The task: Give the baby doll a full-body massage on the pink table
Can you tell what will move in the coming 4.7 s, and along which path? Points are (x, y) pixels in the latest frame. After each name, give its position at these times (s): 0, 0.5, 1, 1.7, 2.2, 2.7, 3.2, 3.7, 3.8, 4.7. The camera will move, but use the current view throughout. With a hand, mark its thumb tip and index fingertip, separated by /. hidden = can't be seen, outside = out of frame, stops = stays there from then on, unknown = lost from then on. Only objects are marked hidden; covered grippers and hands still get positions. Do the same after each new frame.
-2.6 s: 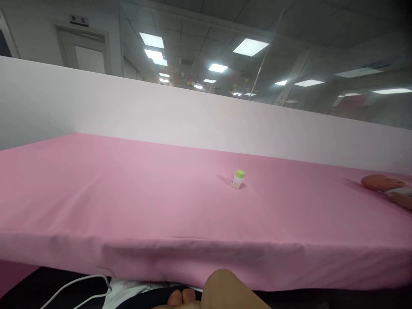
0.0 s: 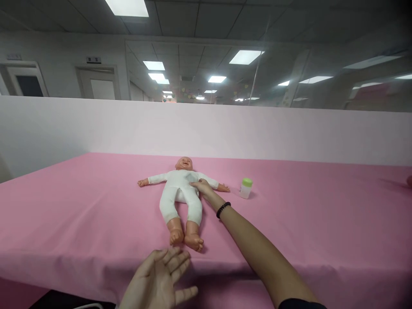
left hand: (169, 249)/(181, 248) (189, 161)/(189, 163) (184, 154)/(180, 153) (185, 157)/(185, 157) (187, 158)/(185, 157) (186, 159)/(185, 157) (185, 159)/(185, 157) (186, 159)/(185, 157) (187, 159)/(186, 157) (185, 168)/(185, 157)

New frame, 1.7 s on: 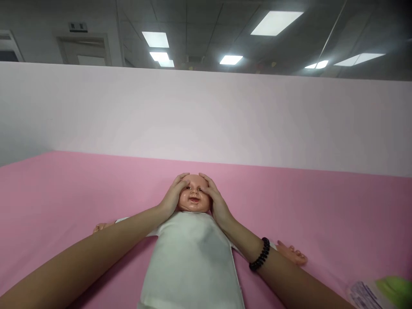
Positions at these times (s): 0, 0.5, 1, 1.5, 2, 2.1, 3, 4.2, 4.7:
left hand: (190, 179)/(190, 175) (194, 183)/(191, 175) (192, 182)/(190, 176) (191, 183)/(190, 176) (193, 184)/(191, 176) (194, 184)/(192, 176) (190, 210)/(190, 173) stops
right hand: (201, 186)/(198, 174) (200, 186)/(199, 175) (201, 185)/(199, 175) (202, 183)/(200, 174) (201, 185)/(200, 175) (201, 185)/(200, 175) (199, 211)/(200, 174) stops

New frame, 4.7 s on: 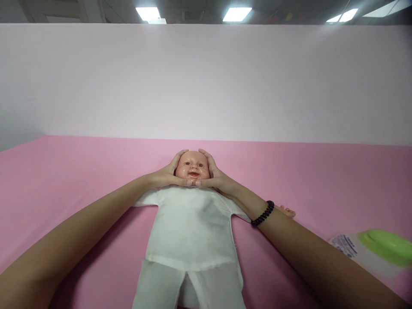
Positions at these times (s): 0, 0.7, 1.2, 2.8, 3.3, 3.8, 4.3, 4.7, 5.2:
left hand: (191, 183)/(188, 149) (186, 183)/(186, 157) (158, 204)/(161, 179) (203, 238)/(278, 248) (190, 223)/(201, 194) (182, 233)/(170, 198) (179, 226)/(171, 199) (181, 246)/(189, 218) (177, 242)/(185, 215)
right hand: (196, 183)/(200, 149) (194, 177)/(199, 163) (343, 237)/(346, 214) outside/(183, 219) unknown

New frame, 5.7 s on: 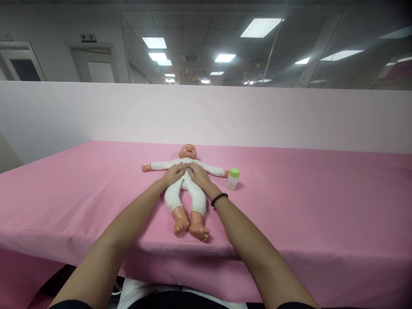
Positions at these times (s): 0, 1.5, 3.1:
left hand: (185, 170)/(190, 165) (185, 168)/(184, 164) (159, 160)/(148, 156)
right hand: (189, 168)/(186, 166) (188, 169)/(193, 162) (217, 163)/(227, 157)

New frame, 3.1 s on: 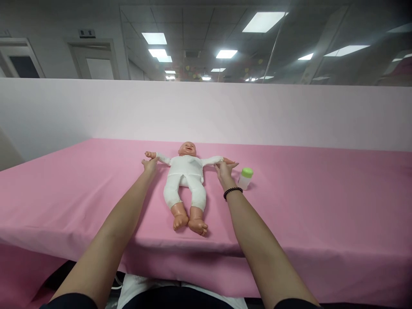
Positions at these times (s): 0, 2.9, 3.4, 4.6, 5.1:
left hand: (159, 158)/(148, 154) (160, 156)/(157, 153) (177, 166)/(179, 160) unknown
right hand: (218, 161)/(227, 154) (218, 160)/(219, 158) (201, 173)/(193, 164) (223, 160)/(224, 159) (198, 173)/(193, 165)

